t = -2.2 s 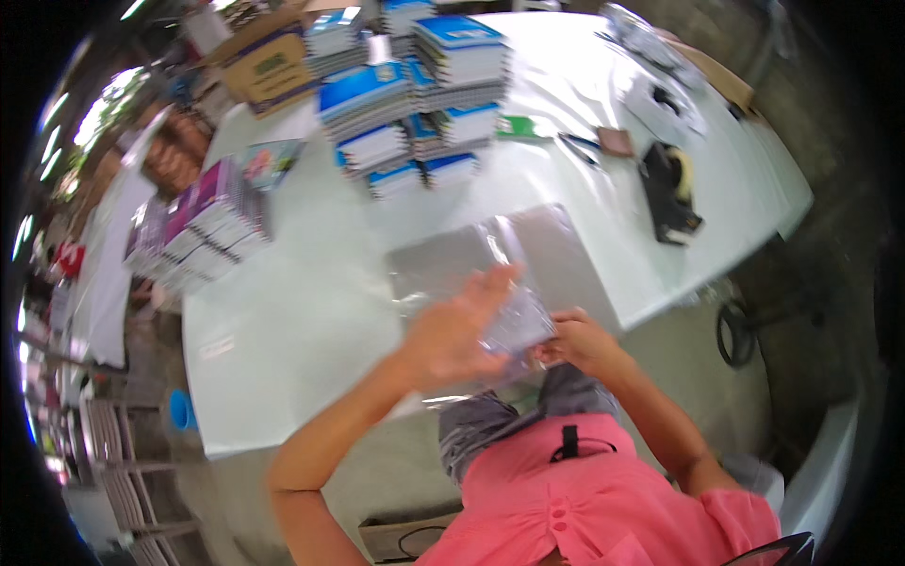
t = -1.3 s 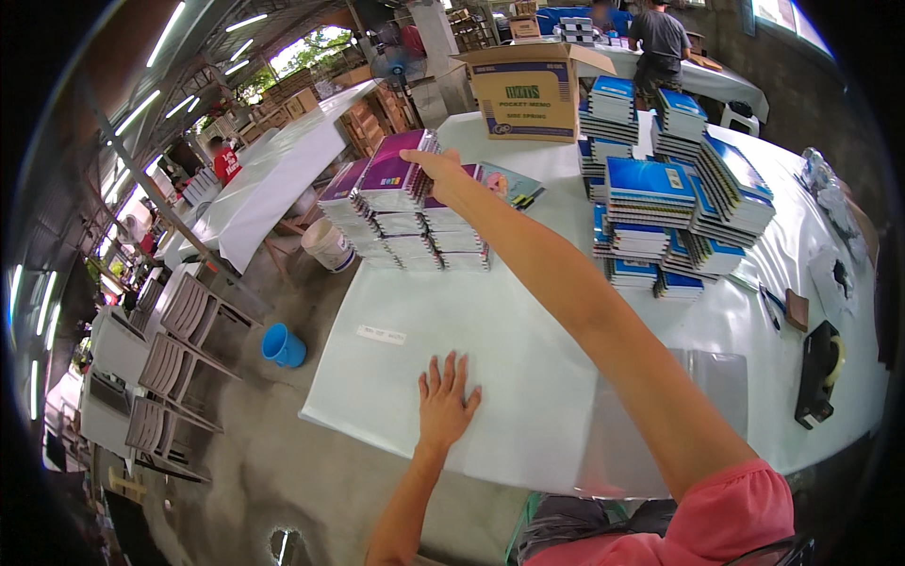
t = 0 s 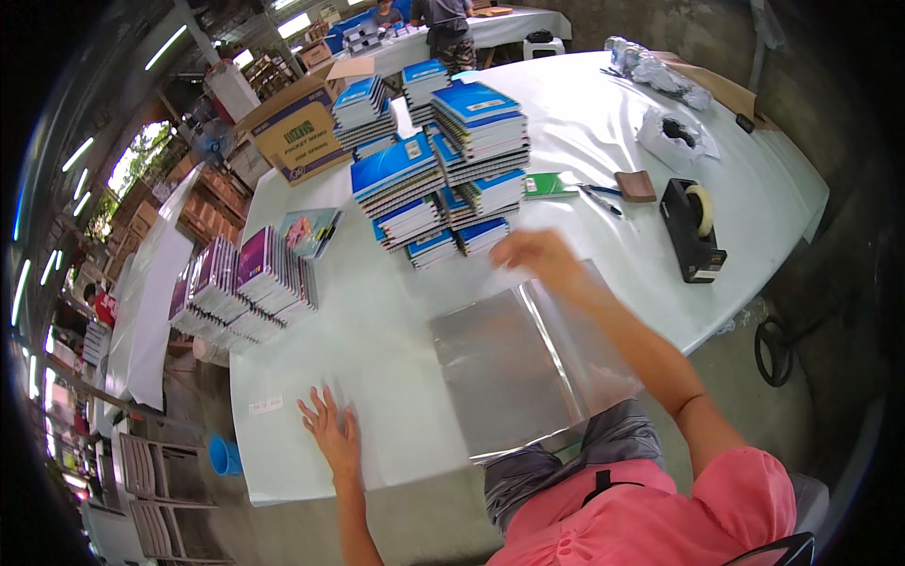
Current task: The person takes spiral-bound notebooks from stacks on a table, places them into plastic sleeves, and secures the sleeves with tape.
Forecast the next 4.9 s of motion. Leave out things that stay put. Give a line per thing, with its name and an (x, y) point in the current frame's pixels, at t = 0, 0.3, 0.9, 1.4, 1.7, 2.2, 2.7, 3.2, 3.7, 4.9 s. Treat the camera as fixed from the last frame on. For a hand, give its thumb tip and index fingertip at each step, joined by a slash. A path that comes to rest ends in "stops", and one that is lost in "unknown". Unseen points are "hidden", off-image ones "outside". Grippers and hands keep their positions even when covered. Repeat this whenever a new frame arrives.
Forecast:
bundle of blue spiral notebooks: (479, 117) (479, 117) (478, 117) (480, 122) (476, 120) (521, 297) (538, 356) (536, 361) (531, 343) (533, 349)
left hand: (347, 411)/(327, 388) (419, 298)/(409, 275) (438, 163)/(463, 164) (437, 159)/(462, 159) (438, 162)/(460, 162) (535, 342)/(468, 268) (554, 380)/(483, 323) (526, 389)/(486, 347) (507, 336)/(501, 332) (482, 388)/(468, 358)
right hand: (505, 261)/(497, 261) (539, 101)/(537, 125) (476, 84)/(478, 119) (470, 88)/(476, 123) (471, 98)/(480, 117) (551, 339)/(556, 256) (548, 394)/(545, 314) (549, 390)/(547, 320) (536, 330)/(554, 328) (612, 326)/(623, 321)

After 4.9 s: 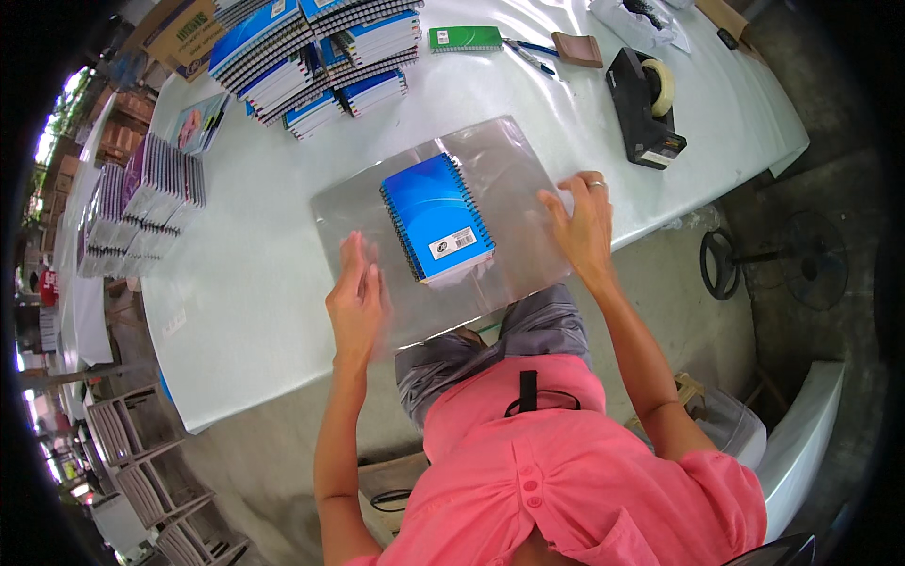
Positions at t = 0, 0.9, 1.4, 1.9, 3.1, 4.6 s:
clear plastic wrapping sheet: (444, 233) (442, 230) (420, 233) (426, 226) (428, 233) (418, 232)
left hand: (373, 269)/(356, 233) (375, 275)/(375, 245) (384, 212)/(353, 184) (436, 212)/(376, 181) (404, 236)/(368, 199) (408, 232)/(371, 207)
right hand: (535, 198)/(551, 194) (554, 208)/(562, 203) (461, 219)/(466, 215) (459, 228)/(447, 215) (482, 242)/(455, 238) (421, 249)/(436, 245)

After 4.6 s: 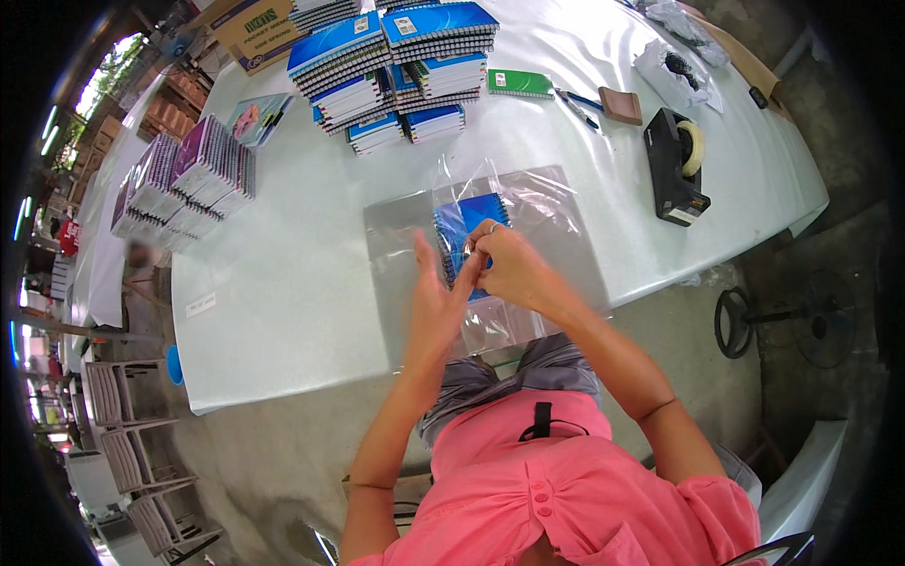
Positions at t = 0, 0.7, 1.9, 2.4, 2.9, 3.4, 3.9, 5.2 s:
strip of clear tape: hidden hidden hidden hidden hidden hidden (687, 216) (478, 240)
left hand: (457, 257)/(424, 229) (427, 283)/(393, 250) (462, 237)/(491, 221) (464, 228)/(500, 205) (464, 236)/(527, 162) (454, 240)/(519, 166) (458, 244)/(512, 159) (439, 211)/(404, 176)
right hand: (465, 275)/(479, 273) (467, 267)/(484, 270) (531, 268)/(496, 260) (532, 266)/(495, 266) (697, 177)/(697, 177) (686, 188)/(682, 192) (688, 223)/(686, 226) (486, 250)/(513, 230)

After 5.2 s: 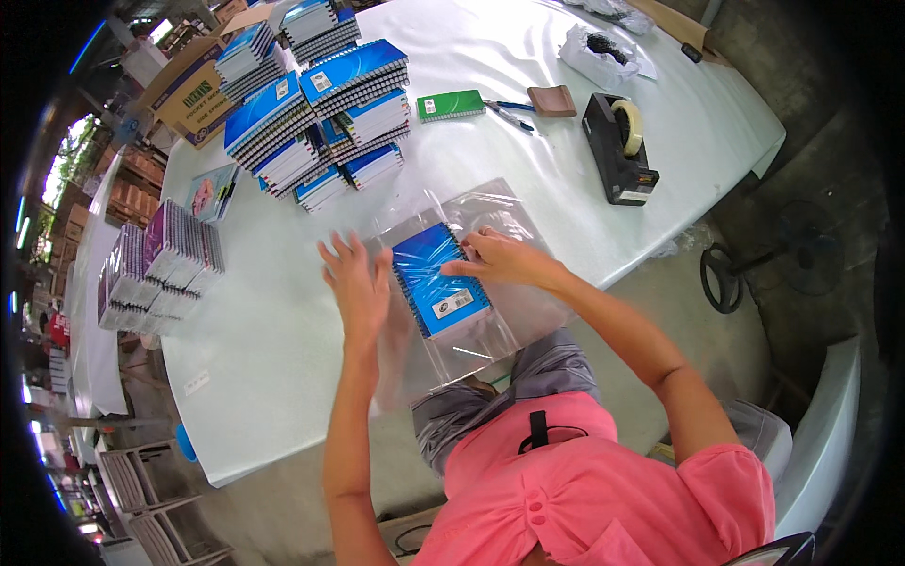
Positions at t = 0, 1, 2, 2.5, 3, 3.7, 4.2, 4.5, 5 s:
strip of clear tape: hidden hidden hidden hidden hidden (647, 179) (556, 240) (438, 287) (435, 280)
left hand: (393, 253)/(352, 226) (422, 328)/(400, 292) (413, 271)/(393, 226) (415, 284)/(422, 253) (416, 327)/(421, 260) (417, 317)/(427, 253) stops
right hand: (444, 281)/(468, 253) (469, 316)/(452, 265) (438, 261)/(435, 243) (448, 267)/(427, 253) (472, 296)/(445, 272) (655, 170)/(647, 170) (568, 240)/(562, 240) (446, 294)/(454, 309) (446, 282)/(455, 303)

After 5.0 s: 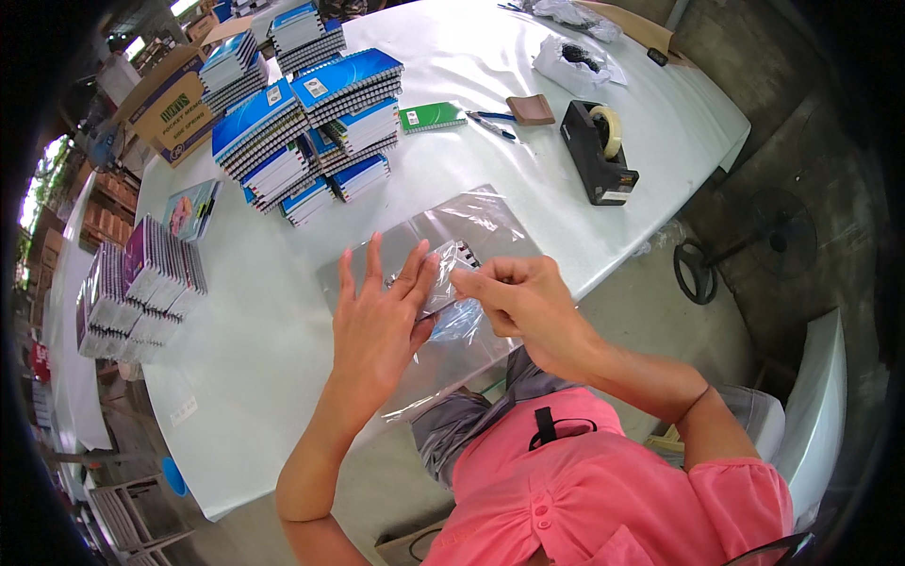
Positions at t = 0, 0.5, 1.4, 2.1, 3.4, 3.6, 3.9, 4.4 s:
bundle of blue spiral notebooks: (447, 289) (448, 290) (426, 300) (444, 272) (453, 278) (457, 274) (445, 279) (450, 279)
clear plastic wrapping sheet: (447, 291) (448, 293) (426, 300) (446, 275) (454, 281) (457, 277) (446, 281) (450, 279)
strip of clear tape: (451, 279) (454, 298) hidden hidden hidden hidden hidden hidden
left hand: (426, 319)/(433, 257) (441, 305)/(432, 238) (278, 276)/(263, 252) (408, 270)/(361, 206) (370, 241)/(340, 195) (346, 276)/(318, 233) (416, 332)/(390, 288) (428, 322)/(403, 275)
right hand: (464, 280)/(471, 302) (462, 298)/(468, 320) (447, 309)/(400, 283) (508, 259)/(486, 251) (505, 256)/(504, 243) (510, 228)/(507, 216) (485, 299)/(468, 265) (460, 244)/(430, 240)

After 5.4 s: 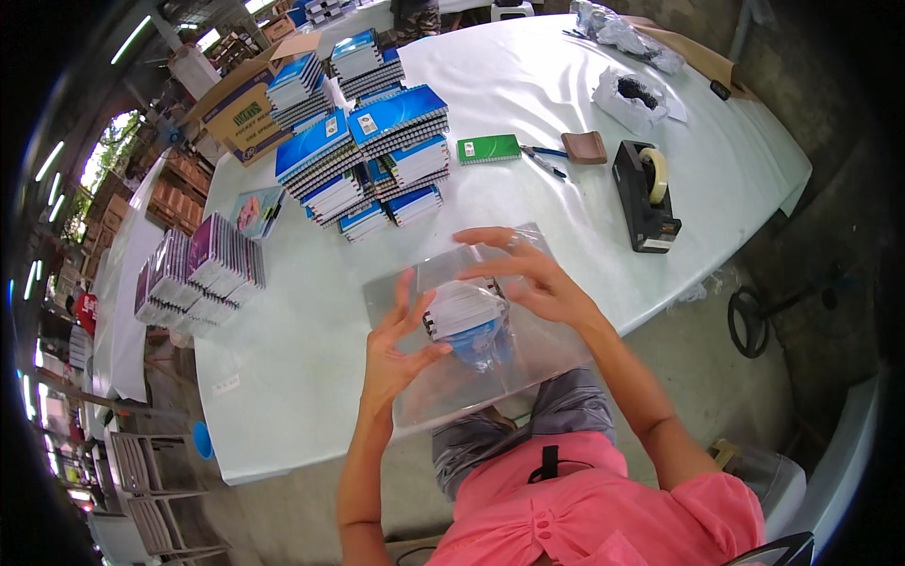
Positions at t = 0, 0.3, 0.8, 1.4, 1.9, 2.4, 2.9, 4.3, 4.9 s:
clear plastic wrapping sheet: (465, 317) (463, 312) (466, 312) (465, 309) (471, 314) (472, 323) (484, 320) (475, 323) (474, 323)
left hand: (450, 351)/(432, 296) (445, 351)/(445, 303) (449, 342)/(448, 307) (455, 306)/(445, 255) (455, 307)/(466, 288) (454, 347)/(459, 287) (458, 343)/(467, 294) (459, 342)/(467, 295) (477, 330)/(474, 264)
right hand: (492, 310)/(467, 275) (504, 242)/(483, 226) (488, 335)/(477, 306) (472, 302)/(476, 285) (477, 303)/(464, 284) (481, 314)/(464, 300) (633, 225)/(631, 213) (477, 335)/(482, 357) (482, 342)/(499, 350)

